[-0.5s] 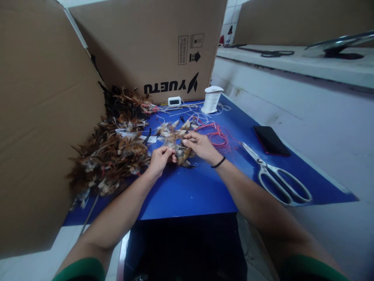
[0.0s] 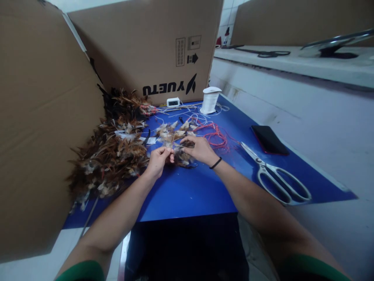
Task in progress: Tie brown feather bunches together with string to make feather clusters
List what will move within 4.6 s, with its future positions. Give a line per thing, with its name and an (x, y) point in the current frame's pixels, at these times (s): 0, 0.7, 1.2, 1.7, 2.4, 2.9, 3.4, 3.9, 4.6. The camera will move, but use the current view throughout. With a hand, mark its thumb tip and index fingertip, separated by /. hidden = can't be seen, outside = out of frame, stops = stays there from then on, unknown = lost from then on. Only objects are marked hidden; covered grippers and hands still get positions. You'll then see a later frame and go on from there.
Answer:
small brown feather bunch: (169, 142) (170, 146) (171, 146) (169, 144) (170, 143) (173, 148) (175, 153) (176, 154) (166, 140)
left hand: (173, 148)/(174, 152) (173, 149)/(174, 153) (174, 149)/(175, 155) (172, 147)/(173, 152) (173, 148)/(173, 153) (174, 152)/(174, 160) (174, 154)/(174, 161) (171, 156)/(173, 158) (171, 146)/(171, 152)
right hand: (184, 149)/(180, 144) (185, 150)/(179, 147) (185, 151)/(179, 148) (185, 150)/(180, 147) (189, 136)/(187, 135) (181, 147)/(178, 147) (180, 150)/(178, 150) (180, 151)/(177, 152) (186, 142)/(185, 143)

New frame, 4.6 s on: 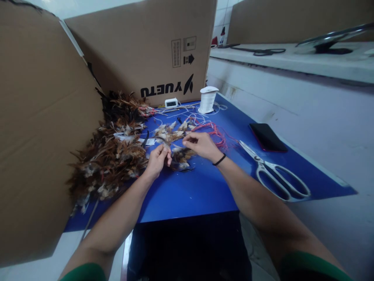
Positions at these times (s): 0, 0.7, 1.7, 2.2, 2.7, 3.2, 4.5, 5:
small brown feather bunch: (164, 141) (160, 138) (162, 139) (162, 139) (166, 145) (165, 144) (170, 147) (168, 145)
left hand: (170, 147)/(170, 153) (163, 142)/(163, 149) (165, 144)/(166, 150) (166, 144)/(166, 150) (172, 147)/(170, 153) (170, 147)/(169, 153) (176, 151)/(175, 156) (172, 149)/(172, 155)
right hand: (185, 143)/(183, 143) (183, 148)/(182, 150) (182, 151)/(179, 150) (179, 149)/(177, 151) (175, 152)/(175, 153) (179, 145)/(180, 145) (180, 149)/(181, 142) (185, 140)/(187, 136)

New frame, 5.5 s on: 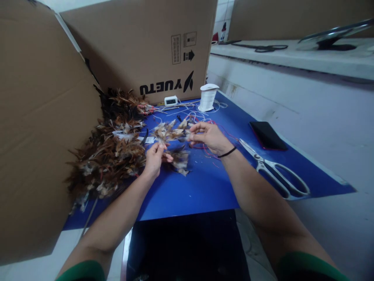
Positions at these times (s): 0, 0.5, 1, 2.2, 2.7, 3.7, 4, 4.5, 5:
small brown feather bunch: (161, 138) (160, 137) (162, 137) (175, 150) (174, 149) (172, 147) (167, 144) (158, 138) (157, 137)
left hand: (166, 143)/(165, 149) (163, 142)/(164, 148) (166, 143)/(167, 149) (175, 153)/(175, 162) (176, 152)/(176, 162) (175, 153)/(175, 160) (170, 150)/(172, 156) (159, 143)/(161, 149) (160, 142)/(160, 148)
right hand: (188, 138)/(192, 132) (190, 147)/(188, 144) (200, 150)/(194, 153) (179, 145)/(182, 142) (178, 146)/(181, 144) (187, 132)/(188, 134) (190, 133)/(191, 135) (181, 150)/(177, 147) (184, 144)/(183, 146)

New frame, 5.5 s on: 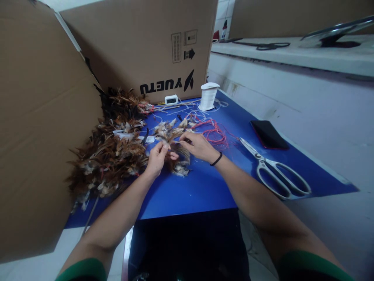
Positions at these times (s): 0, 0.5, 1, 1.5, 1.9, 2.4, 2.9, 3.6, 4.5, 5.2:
small brown feather bunch: (165, 140) (165, 139) (165, 139) (164, 139) (166, 140) (165, 140) (166, 140) (174, 147) (178, 149) (177, 151)
left hand: (170, 145)/(169, 149) (170, 145)/(169, 149) (169, 145)/(169, 149) (169, 144)/(168, 148) (170, 144)/(168, 148) (170, 145)/(168, 152) (169, 145)/(167, 152) (168, 151)/(170, 152) (173, 153)/(173, 155) (173, 155)/(174, 156)
right hand: (182, 142)/(180, 143) (182, 142)/(180, 144) (182, 142)/(181, 144) (187, 138)/(186, 137) (180, 146)/(181, 146) (176, 154)/(176, 156) (175, 151)/(171, 150) (183, 140)/(183, 143) (185, 146)/(183, 148) (181, 148)/(182, 151)

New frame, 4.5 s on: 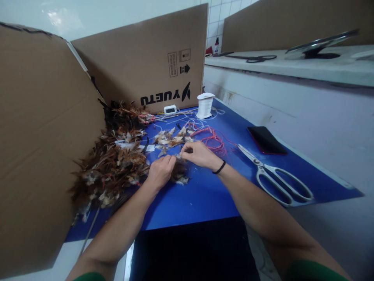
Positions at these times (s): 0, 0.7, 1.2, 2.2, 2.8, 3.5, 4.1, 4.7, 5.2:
small brown feather bunch: (177, 158) (176, 159) (168, 153) (154, 145) (163, 149) (164, 148) (167, 149) stops
left hand: (172, 161)/(173, 163) (173, 163)/(174, 165) (173, 158)/(173, 166) (156, 147)/(157, 152) (167, 152)/(167, 157) (168, 153)/(168, 158) (171, 155)/(170, 160) stops
right hand: (184, 155)/(182, 157) (180, 156)/(181, 159) (185, 140)/(187, 144) (178, 162)/(178, 164) (180, 156)/(179, 160) (185, 146)/(185, 147) (181, 153)/(177, 154) (182, 152)/(182, 155) (180, 154)/(175, 153)

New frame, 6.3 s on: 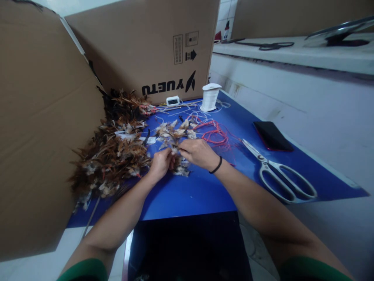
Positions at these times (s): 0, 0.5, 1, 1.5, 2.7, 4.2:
small brown feather bunch: (174, 148) (174, 148) (167, 144) (160, 140) (163, 139) (168, 142)
thin red string: hidden hidden (207, 149) (209, 150) (207, 146) (183, 147)
left hand: (176, 153)/(175, 161) (174, 153)/(174, 161) (171, 148)/(171, 155) (164, 144)/(166, 148) (167, 145)/(168, 150) (171, 147)/(174, 152)
right hand: (180, 150)/(180, 152) (179, 149)/(177, 152) (201, 120)/(196, 126) (204, 142)/(200, 142) (202, 137)/(202, 140) (189, 146)/(188, 147)

